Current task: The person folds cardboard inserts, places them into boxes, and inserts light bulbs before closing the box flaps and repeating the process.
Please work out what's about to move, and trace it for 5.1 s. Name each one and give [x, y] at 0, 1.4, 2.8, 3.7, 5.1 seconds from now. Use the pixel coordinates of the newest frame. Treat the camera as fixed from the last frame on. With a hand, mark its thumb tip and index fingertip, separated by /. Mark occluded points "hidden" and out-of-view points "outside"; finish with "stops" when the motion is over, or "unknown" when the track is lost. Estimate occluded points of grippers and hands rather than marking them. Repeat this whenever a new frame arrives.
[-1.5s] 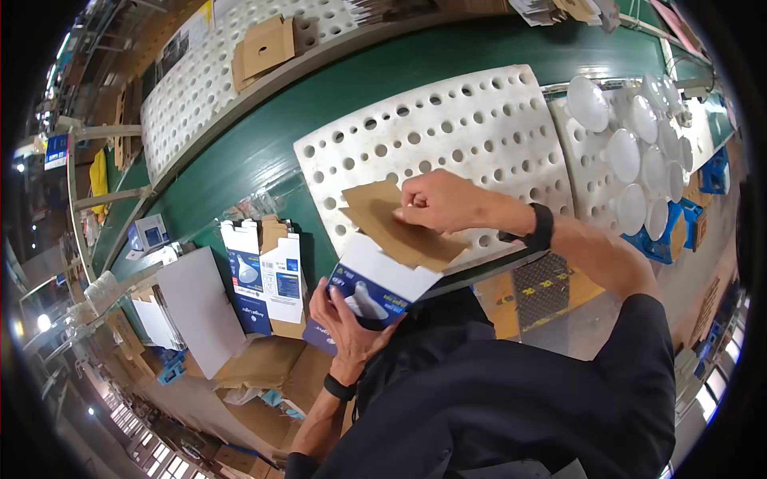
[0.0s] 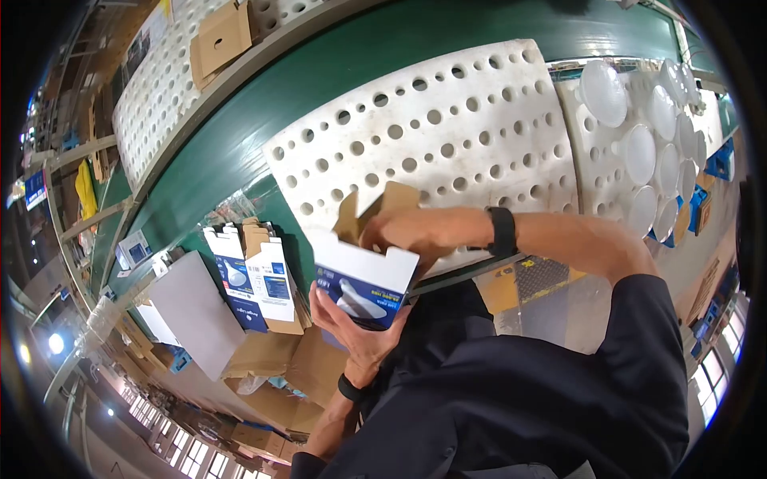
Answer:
blue and white bulb box: [362, 278] [362, 267] [357, 279] [365, 278] [329, 278]
left hand: [404, 307]/[316, 288] [322, 214]/[328, 208] [326, 267]/[321, 228] [336, 272]/[335, 227] [277, 256]/[316, 253]
right hand: [382, 273]/[379, 256] [382, 214]/[366, 203] [365, 267]/[342, 245] [372, 265]/[350, 237] [394, 338]/[387, 265]

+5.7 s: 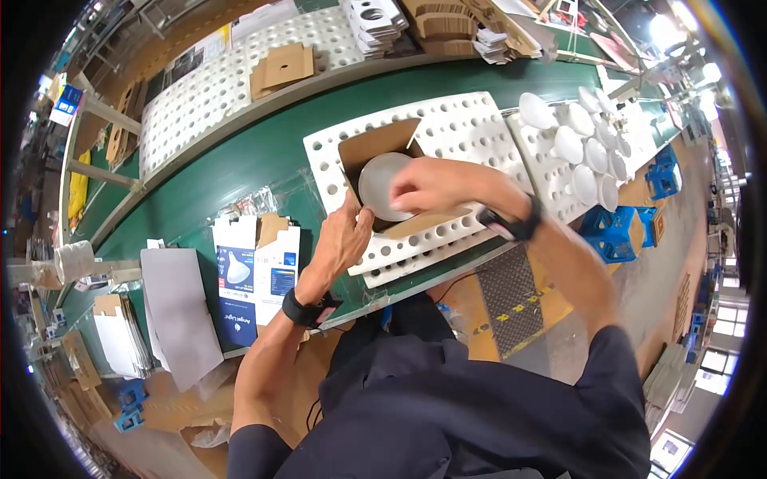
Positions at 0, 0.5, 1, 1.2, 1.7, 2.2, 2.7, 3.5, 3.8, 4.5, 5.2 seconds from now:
blue and white bulb box: [386, 186] [388, 183] [402, 199] [403, 199] [442, 231] [413, 205] [390, 187] [391, 200] [384, 218] [388, 222] [388, 226]
left hand: [367, 209]/[356, 201] [353, 198]/[341, 180] [411, 193]/[413, 203] [416, 197]/[408, 199] [405, 198]/[396, 197] unknown
right hand: [399, 200]/[408, 194] [392, 193]/[383, 184] [419, 201]/[426, 189] [425, 206]/[427, 182] [420, 210]/[425, 179] unknown

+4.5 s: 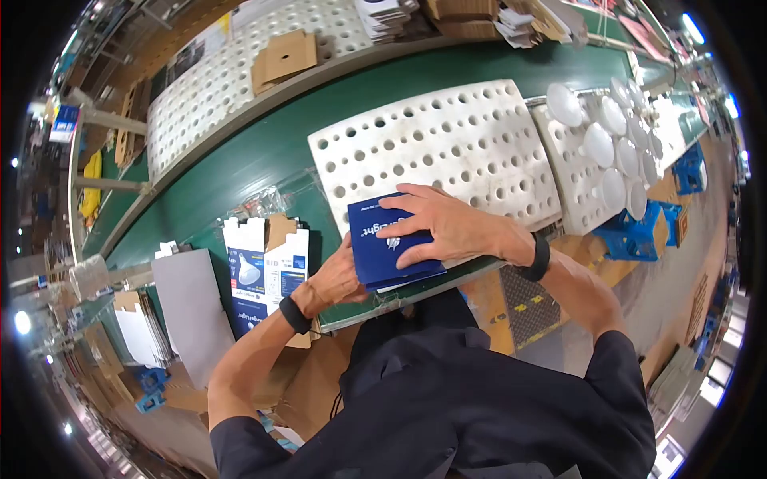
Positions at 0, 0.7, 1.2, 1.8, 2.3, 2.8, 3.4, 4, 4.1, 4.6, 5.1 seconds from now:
blue and white bulb box: [393, 239] [393, 243] [398, 224] [402, 214] [318, 199] [192, 173] [182, 188] hidden hidden hidden hidden
stacked white perforated foam trays: [437, 165] [437, 165] [437, 165] [437, 165] [437, 165] [442, 182] [438, 179] [501, 104] [634, 131] [648, 331] [657, 370]
left hand: [369, 284]/[402, 254] [369, 275]/[382, 256] [391, 272]/[370, 237] [398, 226]/[355, 200] [354, 205]/[289, 168] [202, 165]/[177, 149] [340, 136]/[329, 120] [444, 302]/[432, 283] [584, 302]/[576, 286] [671, 343]/[666, 336] [682, 365]/[678, 361]
right hand: [407, 262]/[384, 230] [419, 269]/[399, 260] [425, 266]/[418, 235] [434, 225]/[426, 210] [478, 231]/[476, 217] [470, 229]/[480, 240] [457, 235]/[461, 251] [620, 346]/[633, 290] [642, 348]/[655, 310] [644, 395]/[640, 383] [654, 408]/[651, 400]

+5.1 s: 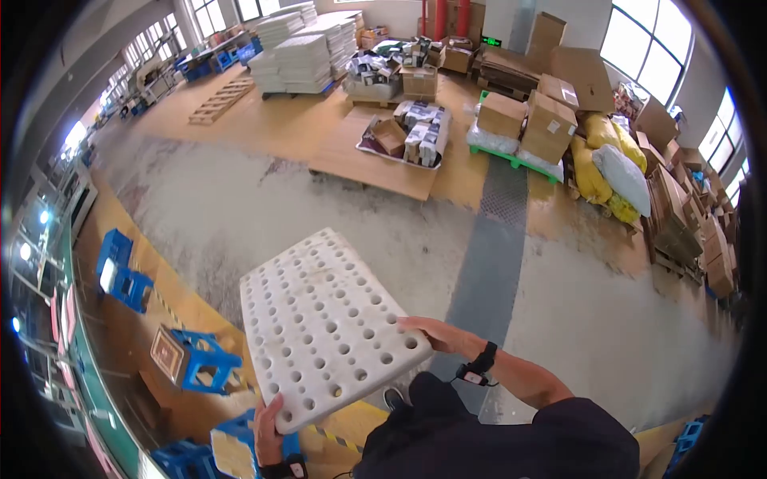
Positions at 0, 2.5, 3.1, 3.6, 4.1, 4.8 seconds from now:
left hand: [276, 394]/[279, 380] [264, 163]/[268, 164] [338, 161]/[336, 161] [353, 189]/[354, 188] [457, 347]/[459, 341] unknown
right hand: [398, 322]/[388, 324] [240, 119]/[241, 124] [213, 193]/[214, 198] [242, 309]/[245, 311] [320, 469]/[322, 466] outside

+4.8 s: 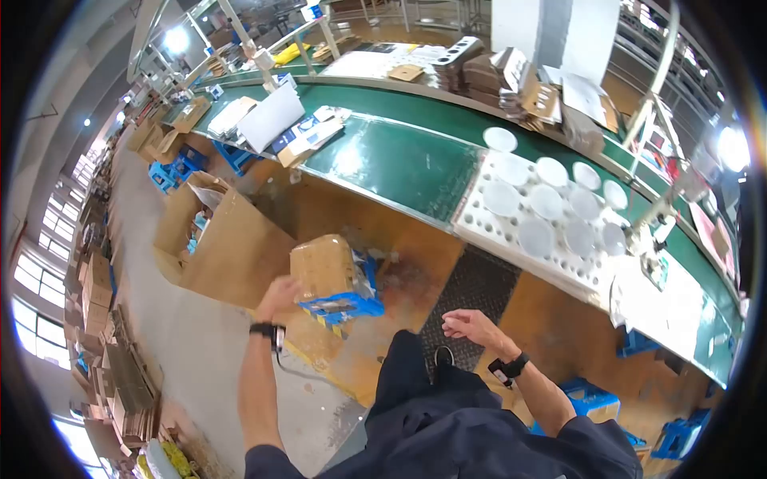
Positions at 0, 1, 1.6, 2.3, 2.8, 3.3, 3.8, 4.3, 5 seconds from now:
blue and white bulb box: [308, 134] [314, 135] [329, 116] [379, 137] [374, 130] [377, 151] [343, 121] [350, 122] [372, 142]
brown cardboard insert: [406, 72] [406, 72] [406, 72] [406, 72] [406, 72] [406, 72] [406, 72] [405, 74] [451, 172]
left hand: [300, 281]/[301, 288] [308, 132]/[299, 131] [330, 114]/[321, 104] [381, 138]/[386, 114] [377, 136]/[386, 111] [362, 161]/[370, 131] [349, 139]/[341, 118] [354, 141]/[353, 122] [372, 158]/[374, 125]
right hand: [449, 320]/[444, 319] [317, 135]/[326, 146] [334, 130]/[337, 129] [397, 144]/[396, 156] [384, 146]/[395, 153] [392, 156]/[392, 158] [410, 75]/[416, 80] [415, 76]/[419, 80] [462, 182]/[467, 186]

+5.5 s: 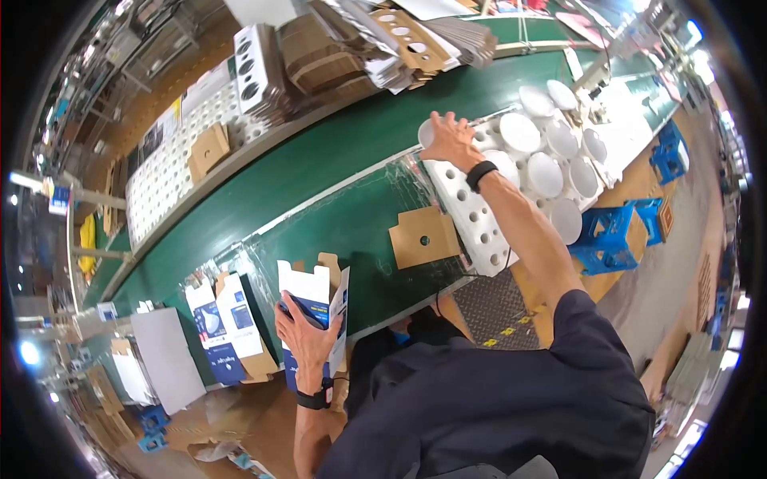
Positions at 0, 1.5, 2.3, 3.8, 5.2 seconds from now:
blue and white bulb box: [314, 314] [294, 306] [302, 308] [317, 297] [327, 267]
brown cardboard insert: [424, 238] [420, 240] [360, 207] [337, 253] hidden
white light bulb: [434, 135] [360, 209] [360, 209] [328, 268] hidden
left hand: [338, 319]/[282, 292] [320, 318]/[269, 284] [327, 321]/[281, 286] [348, 308]/[295, 278] [306, 242]/[309, 245]
right hand: [422, 158]/[435, 116] [381, 204]/[396, 193] [372, 184]/[378, 178] [331, 245]/[341, 249] [336, 225]/[332, 218]

